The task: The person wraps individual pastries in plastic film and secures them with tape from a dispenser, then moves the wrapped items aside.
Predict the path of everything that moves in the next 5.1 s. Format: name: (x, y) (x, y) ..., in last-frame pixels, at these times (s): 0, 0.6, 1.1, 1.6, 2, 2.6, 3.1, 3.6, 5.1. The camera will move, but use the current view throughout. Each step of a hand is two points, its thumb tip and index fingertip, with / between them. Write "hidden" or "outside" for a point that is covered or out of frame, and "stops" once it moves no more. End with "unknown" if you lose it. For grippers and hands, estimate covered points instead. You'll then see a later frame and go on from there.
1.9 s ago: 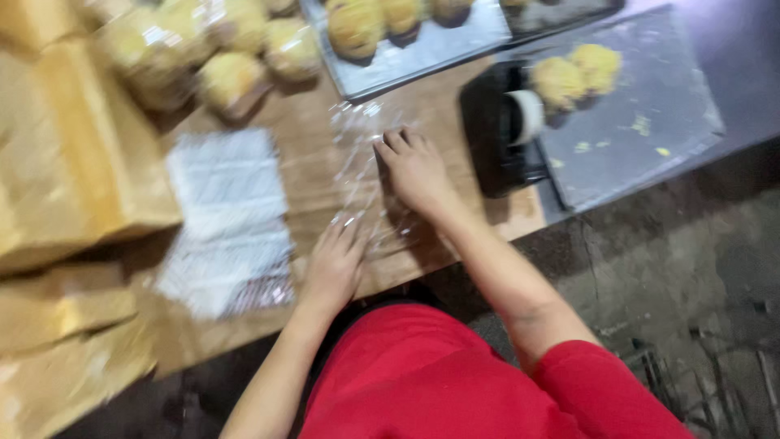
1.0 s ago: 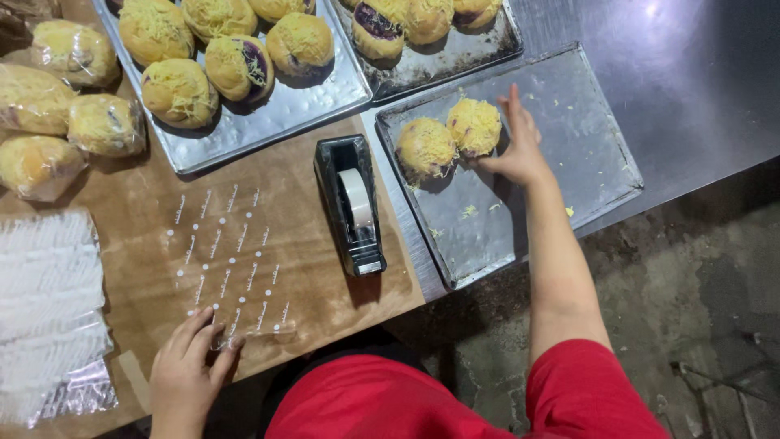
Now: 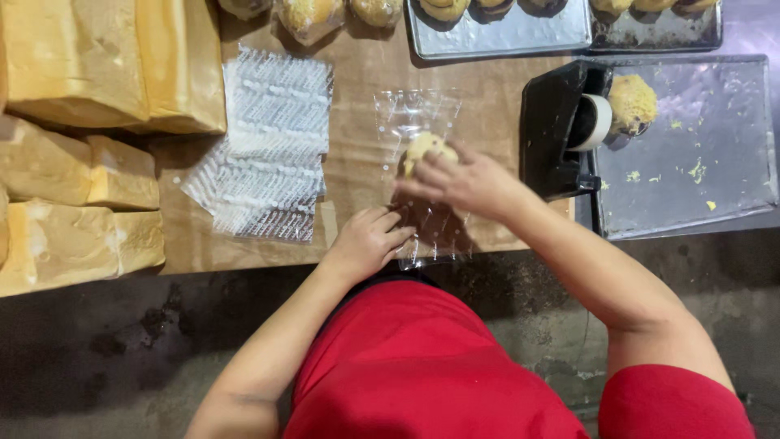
cheese-topped purple-filled bun: (427, 159) (429, 171) (429, 171) (429, 169) (434, 179) (442, 188) (446, 187) (440, 192) (459, 208)
clear printed plastic sheet: (420, 178) (426, 176) (419, 156) (424, 161) (428, 178) (441, 188) (444, 186) (438, 191) (454, 208)
strip of clear tape: hidden hidden hidden hidden hidden (612, 168) (584, 208) (445, 196) hidden
left hand: (400, 248)/(410, 231) (417, 241)/(412, 213) (396, 173)/(380, 164) (429, 214)/(443, 172) (422, 210)/(432, 176) (431, 215)/(432, 184) (422, 213)/(432, 188) (426, 222)/(436, 197) (446, 226)/(454, 205)
right hand: (449, 181)/(394, 173) (461, 222)/(453, 209) (442, 163)/(448, 165) (423, 129)/(426, 116) (455, 173)/(435, 160) (593, 187)/(592, 191) (588, 216)/(569, 229) (449, 205)/(450, 174) (462, 229)/(466, 209)

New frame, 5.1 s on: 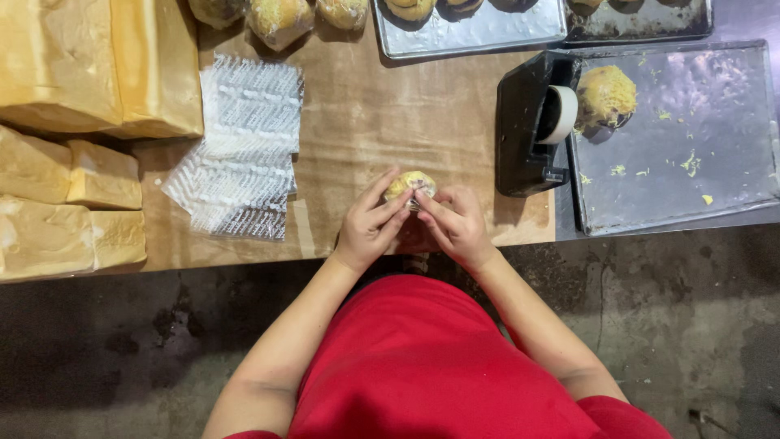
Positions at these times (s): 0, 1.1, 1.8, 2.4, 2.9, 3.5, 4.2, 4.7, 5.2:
cheese-topped purple-filled bun: (411, 191) (417, 197) (417, 195) (415, 189) (408, 202) (424, 197) (395, 205) (398, 205) (402, 202)
clear printed plastic sheet: (411, 194) (423, 197) (424, 195) (418, 189) (411, 204) (428, 197) (395, 207) (396, 207) (401, 201)
strip of clear tape: hidden (575, 143) (497, 207) (422, 188) hidden hidden hidden hidden hidden
left hand: (406, 211)/(409, 190) (405, 221)/(417, 202) (409, 219)/(421, 205) (405, 214)/(414, 182) (400, 223)/(372, 160) (432, 210)/(396, 159) (399, 228)/(372, 194) (400, 224)/(375, 196) (398, 227)/(374, 207)
right hand: (423, 214)/(421, 193) (581, 156)/(586, 157) (508, 203)/(501, 210) (420, 193)/(431, 160) (416, 196)/(398, 160) (465, 185)/(467, 170) (398, 196)/(391, 178) (391, 237)/(407, 212) (423, 224)/(433, 197)

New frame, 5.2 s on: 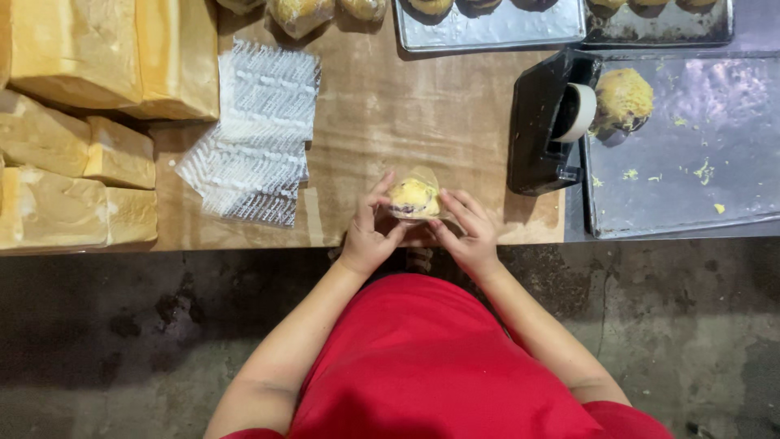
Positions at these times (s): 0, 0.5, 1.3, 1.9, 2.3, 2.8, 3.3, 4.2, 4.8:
cheese-topped purple-filled bun: (413, 199) (411, 200) (413, 201) (429, 204) (431, 198) (429, 201) (426, 202) hidden hidden
clear printed plastic sheet: (413, 198) (411, 202) (413, 204) (429, 205) (431, 199) (429, 201) (426, 202) hidden hidden
clear printed plastic sheet: hidden hidden hidden hidden hidden hidden hidden (248, 116) (308, 119)
strip of clear tape: hidden hidden hidden (575, 143) (570, 179) (434, 198) (429, 203) hidden hidden
left hand: (409, 223)/(387, 201) (410, 223)/(413, 195) (408, 199)/(409, 190) (411, 223)/(426, 204) (413, 219)/(430, 202) (420, 221)/(434, 207) (410, 224)/(426, 194) (270, 227)/(244, 198) (300, 211)/(268, 148)
right hand: (434, 221)/(445, 194) (422, 229)/(423, 205) (424, 221)/(423, 198) (570, 146)/(566, 161) (582, 189)/(573, 205) (447, 204)/(438, 190) (433, 214)/(443, 179) (267, 101)/(260, 97) (330, 85)/(330, 103)

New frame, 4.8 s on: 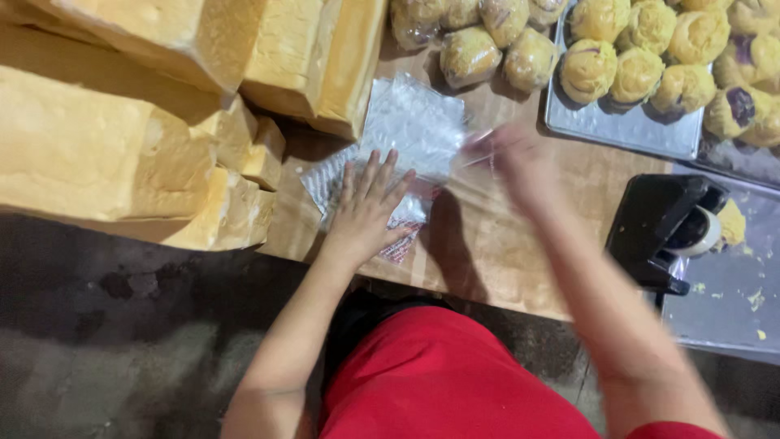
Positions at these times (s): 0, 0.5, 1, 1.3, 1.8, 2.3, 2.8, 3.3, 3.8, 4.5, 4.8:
cheese-topped purple-filled bun: (729, 224) (729, 224) (729, 224) (699, 235) (709, 240) (572, 223) (539, 251) (539, 251) (530, 258) (520, 245) (515, 240)
clear printed plastic sheet: (457, 156) (481, 209) (519, 215) (515, 223) (509, 225) (521, 234) (537, 233) (532, 245) (531, 246) (527, 226) (518, 218)
left hand: (408, 234)/(411, 170) (451, 266)/(487, 230) (474, 307)/(509, 256) (485, 308)/(510, 267) (486, 295)/(508, 278) (485, 299)/(501, 288) (500, 287)/(513, 275) (508, 276)/(510, 262) (512, 285)/(526, 213) (508, 256)/(496, 250) (498, 228)/(488, 221)
right hand: (499, 138)/(484, 150) (504, 225)/(498, 202) (721, 285)/outside (686, 267)/(748, 223) (688, 263)/(754, 230) (589, 247)/(576, 210) (535, 323)/(546, 277) (540, 315)/(546, 296) (540, 332)/(534, 312) (547, 253)/(544, 256) (549, 242)/(548, 248)

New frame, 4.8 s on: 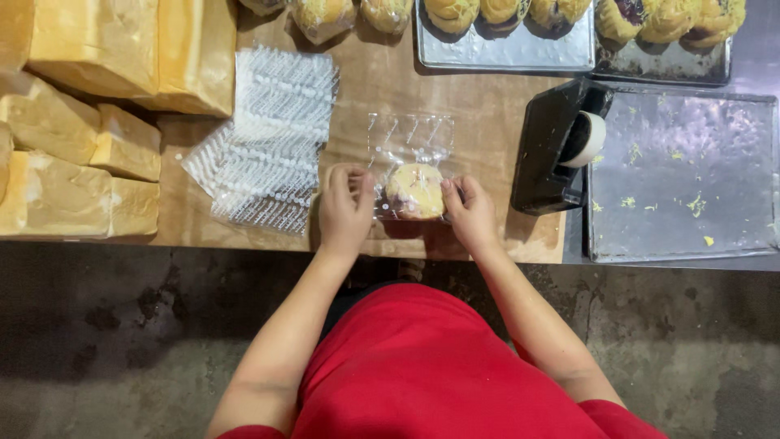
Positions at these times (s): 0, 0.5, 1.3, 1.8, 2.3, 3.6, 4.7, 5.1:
cheese-topped purple-filled bun: (414, 191) (414, 194) (416, 202) (426, 222) (449, 217) (437, 210) (457, 215) (453, 221)
clear printed plastic sheet: (411, 168) (410, 170) (419, 204) (428, 223) (441, 209) (432, 200) (469, 216) (463, 219)
strip of clear tape: hidden hidden hidden hidden hidden hidden (563, 221) (464, 224)
left hand: (376, 181)/(368, 178) (410, 242)/(426, 201) (407, 226)/(423, 205) (405, 242)/(416, 221) (414, 225)/(425, 205) (415, 221)/(418, 206) (444, 240)/(451, 225) (441, 248)/(449, 233)
right hand: (446, 185)/(451, 191) (435, 131)/(438, 115) (446, 212)/(437, 202) (459, 208)/(450, 182) outside (422, 58)/(405, 26) (560, 228)/(548, 236) (469, 240)/(468, 227)

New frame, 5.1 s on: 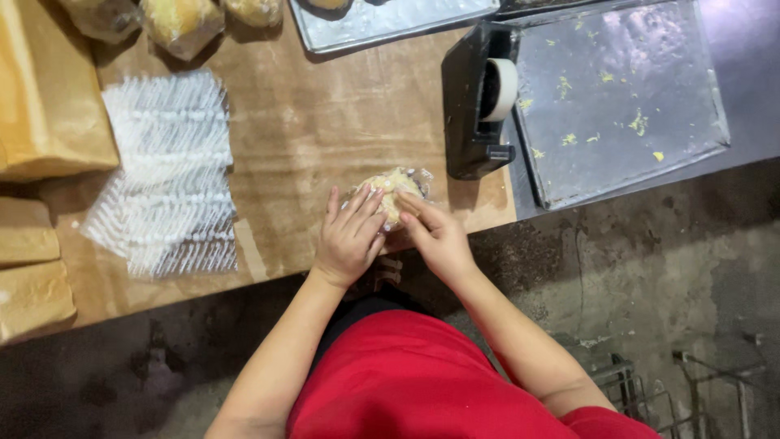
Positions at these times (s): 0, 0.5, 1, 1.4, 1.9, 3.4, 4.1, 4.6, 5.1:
cheese-topped purple-filled bun: (392, 199) (399, 201) (375, 193) (357, 180) (352, 170) (355, 175) (352, 178) (353, 179) (363, 177)
clear printed plastic sheet: (395, 196) (400, 199) (375, 193) (357, 180) (352, 171) (356, 176) (352, 178) (353, 179) (364, 177)
left hand: (381, 232)/(382, 215) (386, 234)/(402, 205) (371, 208)/(361, 181) (343, 211)/(323, 189) (340, 194)/(344, 161) (344, 182)/(326, 168) (344, 186)/(346, 171) (342, 181)/(349, 166) (349, 202)/(356, 182)
right hand: (406, 216)/(403, 203) (407, 225)/(423, 177) (408, 211)/(430, 165) (389, 197)/(401, 174) (378, 190)/(374, 159) (378, 183)/(396, 155) (366, 191)/(359, 176) (369, 182)/(362, 169) (489, 147)/(491, 141)

